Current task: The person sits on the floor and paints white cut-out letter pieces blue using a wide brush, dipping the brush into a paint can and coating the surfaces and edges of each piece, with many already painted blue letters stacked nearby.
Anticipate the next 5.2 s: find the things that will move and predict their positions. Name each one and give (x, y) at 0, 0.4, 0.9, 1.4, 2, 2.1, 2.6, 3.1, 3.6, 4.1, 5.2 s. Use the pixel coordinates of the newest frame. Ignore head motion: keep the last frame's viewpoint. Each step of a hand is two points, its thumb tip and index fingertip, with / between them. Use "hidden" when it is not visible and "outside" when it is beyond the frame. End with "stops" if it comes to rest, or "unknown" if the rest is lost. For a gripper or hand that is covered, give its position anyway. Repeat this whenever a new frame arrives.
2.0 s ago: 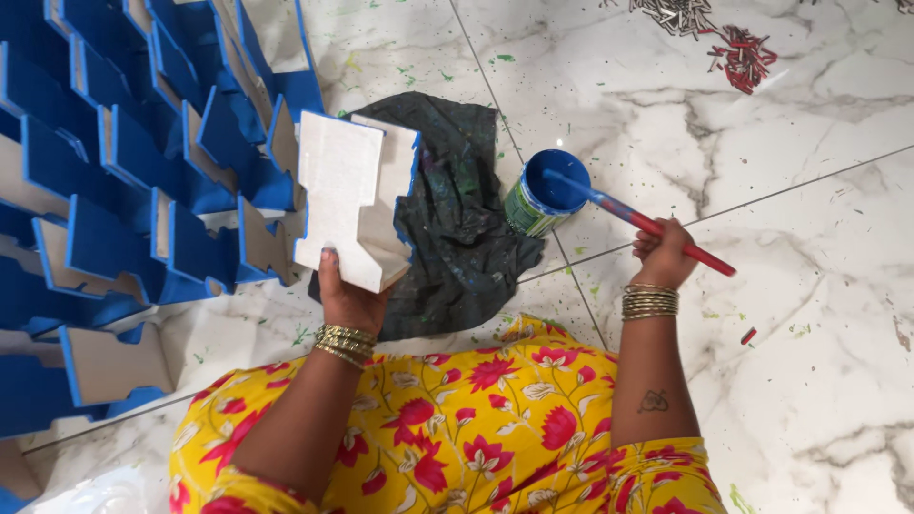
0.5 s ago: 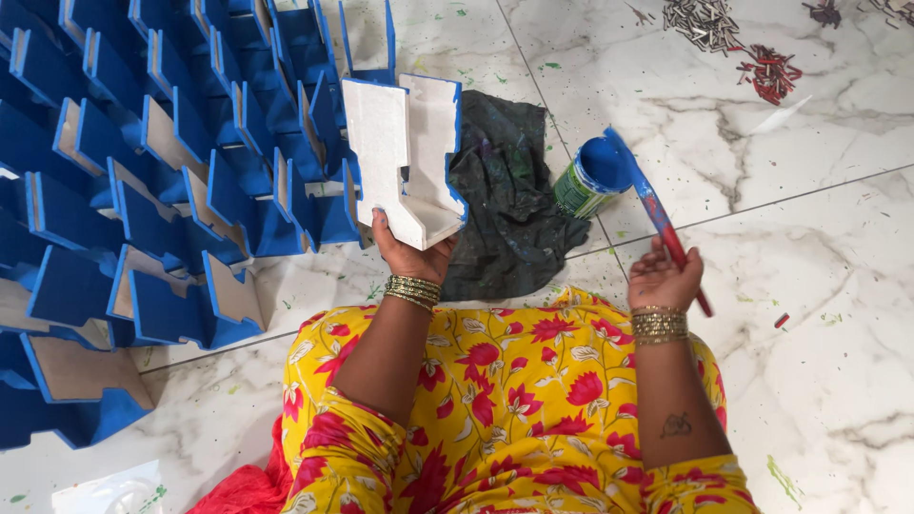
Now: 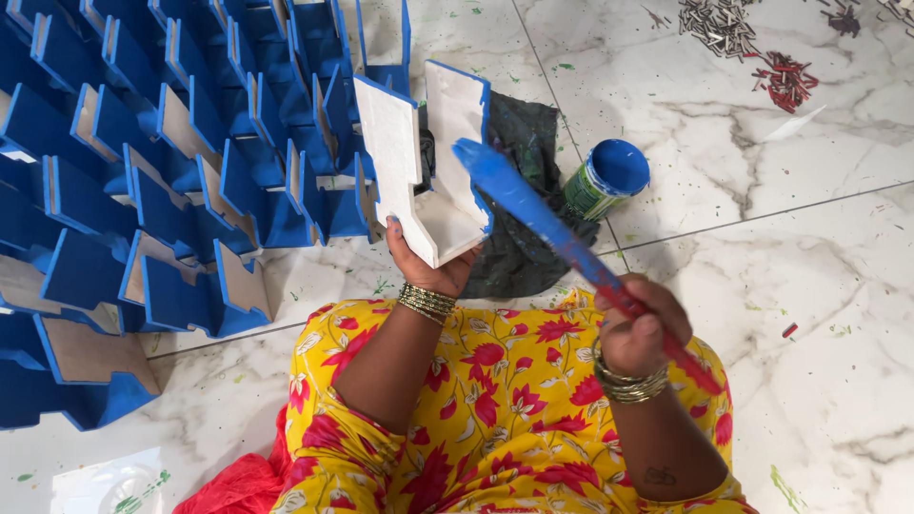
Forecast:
red-handled paintbrush: (586, 263) (554, 262) (553, 275) (555, 278) (531, 295) (537, 305) (537, 304) (526, 298) (527, 291) (535, 293) (536, 295)
right hand: (656, 324)/(635, 284) (608, 322)/(600, 280) (605, 331)/(597, 294) (605, 338)/(596, 303) (570, 345)/(566, 316) (577, 352)/(570, 322) (577, 349)/(570, 321) (555, 341)/(552, 319) (556, 333)/(554, 310) (562, 334)/(557, 310) (570, 333)/(564, 307)

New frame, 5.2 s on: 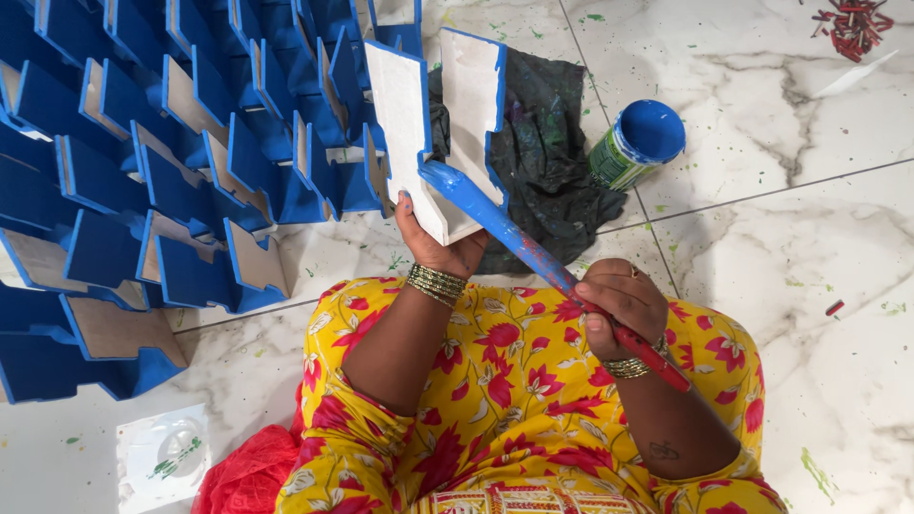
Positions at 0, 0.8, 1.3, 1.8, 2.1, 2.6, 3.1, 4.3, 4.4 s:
white U-shaped wooden holder with blue edges: (436, 134) (443, 134) (452, 136) (455, 135) stops
red-handled paintbrush: (554, 273) (576, 274) (609, 270) (618, 272) (612, 271) (612, 272) (596, 278) (606, 283) (613, 274)
right hand: (588, 312)/(584, 285) (621, 305)/(609, 280) (654, 294)/(637, 270) (675, 296)/(656, 273) (672, 292)/(652, 271) (671, 302)/(651, 277) (658, 312)/(639, 286) (665, 311)/(643, 284) (663, 299)/(646, 274)

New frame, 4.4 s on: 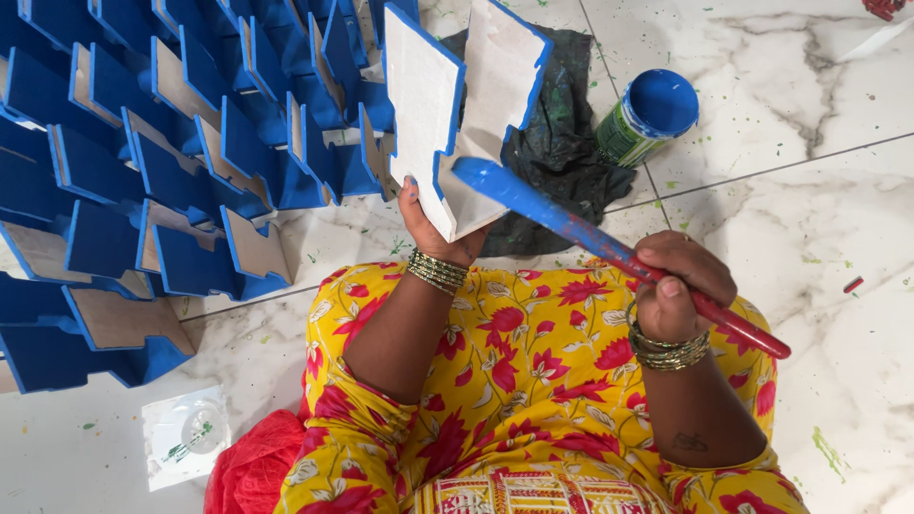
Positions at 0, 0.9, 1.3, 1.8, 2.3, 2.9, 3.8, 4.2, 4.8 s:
white U-shaped wooden holder with blue edges: (461, 114) (455, 114) (463, 116) (431, 110) (421, 110) (407, 117) stops
red-handled paintbrush: (620, 256) (660, 288) (659, 297) (645, 301) (632, 300) (580, 298) (595, 303) (600, 306) (629, 274)
left hand: (404, 180)/(454, 152) (397, 177)/(438, 145) (400, 178)/(438, 150) (385, 178)/(430, 143) (383, 179)/(428, 147) (374, 184)/(439, 163) stops
right hand: (672, 281)/(654, 254) (706, 307)/(686, 280) (703, 318)/(679, 289) (686, 326)/(670, 297) (676, 333)/(660, 298) (611, 330)/(600, 305) (625, 334)/(613, 309) (630, 337)/(620, 310) (655, 293)/(644, 273)

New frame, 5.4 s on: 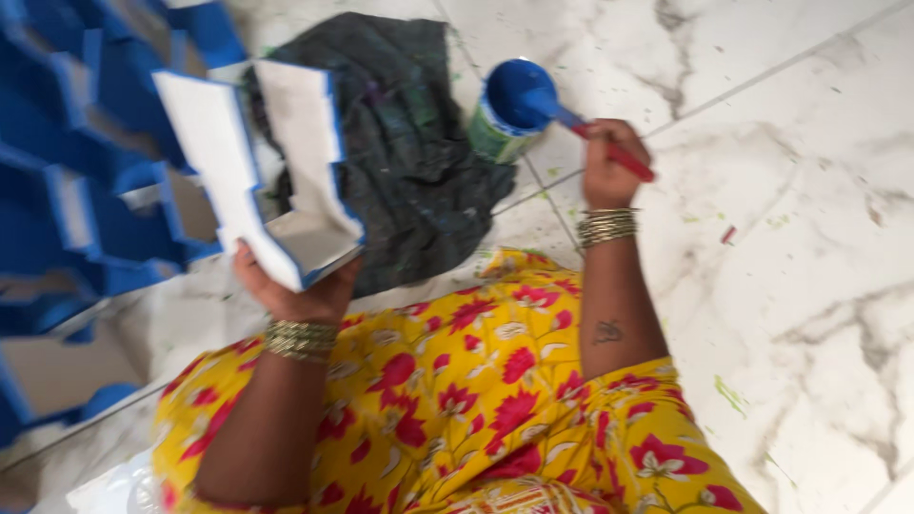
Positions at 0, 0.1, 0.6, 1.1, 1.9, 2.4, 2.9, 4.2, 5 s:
white U-shaped wooden holder with blue edges: (269, 174) (267, 172) (266, 160) (269, 160) (293, 157) (300, 154) (290, 137) (273, 155) (278, 133)
red-handled paintbrush: (588, 133) (578, 136) (567, 141) (587, 153) (644, 153) (643, 154) (589, 105) (572, 135) (610, 139)
left hand: (233, 245)/(294, 206) (234, 248)/(295, 210) (243, 220)/(287, 188) (244, 225)/(297, 195) (260, 221)/(315, 193) (266, 220)/(325, 190) (266, 206)/(322, 172) (251, 219)/(311, 193) (257, 197)/(307, 168)
right hand: (600, 126)/(595, 127) (582, 131)/(579, 133) (570, 130)/(569, 129) (600, 144)/(590, 147) (679, 144)/(669, 145) (684, 144)/(673, 149) (642, 140)/(623, 155) (571, 120)/(566, 128) (653, 143)/(633, 145)

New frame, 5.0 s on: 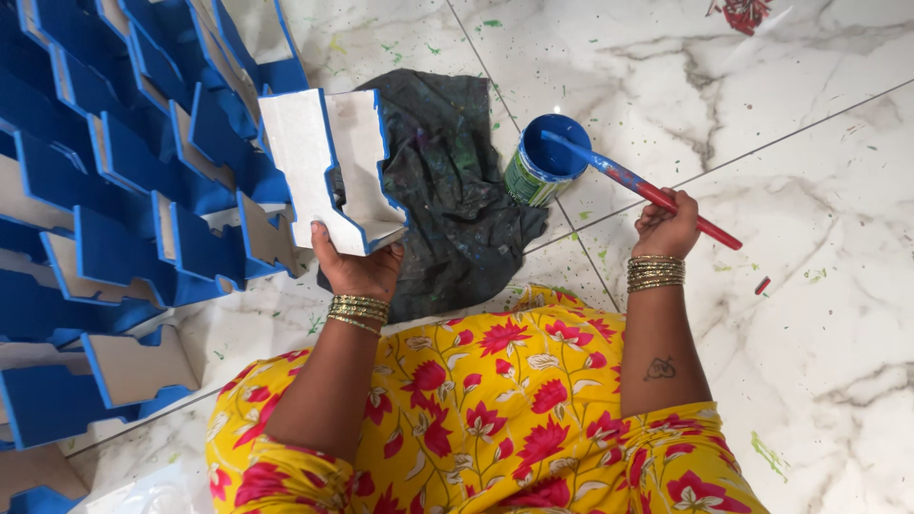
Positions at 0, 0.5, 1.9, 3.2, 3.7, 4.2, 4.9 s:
white U-shaped wooden holder with blue edges: (333, 170) (337, 155) (323, 158) (300, 163) (295, 163) (297, 162) (308, 159)
red-handled paintbrush: (641, 187) (631, 205) (541, 243) (517, 297) (534, 287) (538, 296) (577, 266)
left hand: (309, 225)/(355, 202) (322, 211)/(365, 186) (308, 222)/(358, 187) (289, 230)/(338, 192) (280, 234)/(348, 193) stops
right hand: (684, 192)/(664, 193) (662, 201)/(644, 199) (610, 261)/(581, 251) (559, 316)/(548, 298) (577, 314)/(565, 293) (583, 321)/(571, 298) (620, 295)/(614, 271)

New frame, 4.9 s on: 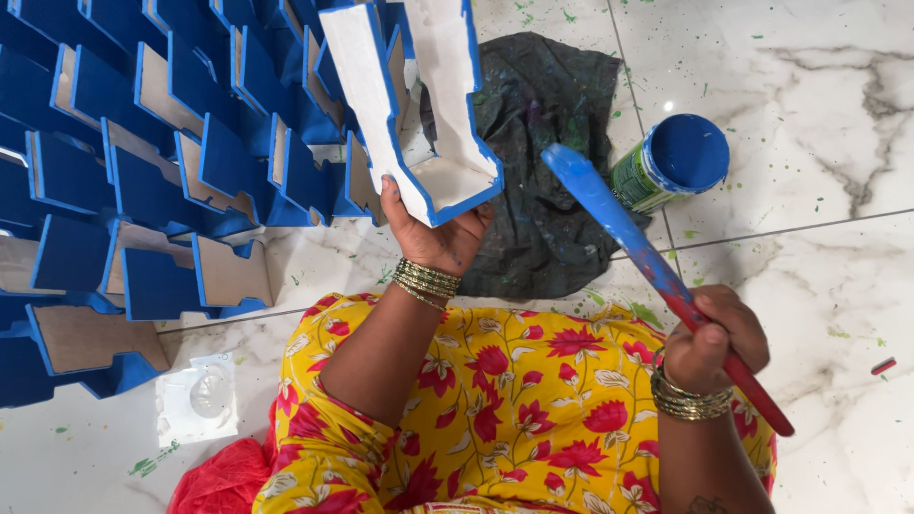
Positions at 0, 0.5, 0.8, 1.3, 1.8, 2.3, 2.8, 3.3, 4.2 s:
white U-shaped wooden holder with blue edges: (416, 109) (451, 112) (455, 118) (467, 122) (483, 125) (481, 129) (477, 121) (502, 128) (511, 135)
red-handled paintbrush: (668, 286) (659, 312) (666, 310) (664, 313) (671, 282) (648, 314) (624, 332) (629, 336) (619, 313)
left hand: (378, 180)/(441, 155) (393, 179)/(451, 152) (393, 180)/(454, 155) (399, 180)/(463, 160) (410, 179)/(466, 164) (412, 173)/(471, 159) (415, 173)/(467, 157) (431, 174)/(477, 161) (435, 177)/(481, 168)
right hand: (712, 330)/(710, 302) (706, 348)/(692, 317) (719, 348)/(704, 320) (720, 357)/(703, 326) (723, 368)/(725, 330) (699, 370)/(690, 334) (673, 375)/(661, 345) (676, 374)/(664, 344) (666, 353)/(657, 326)

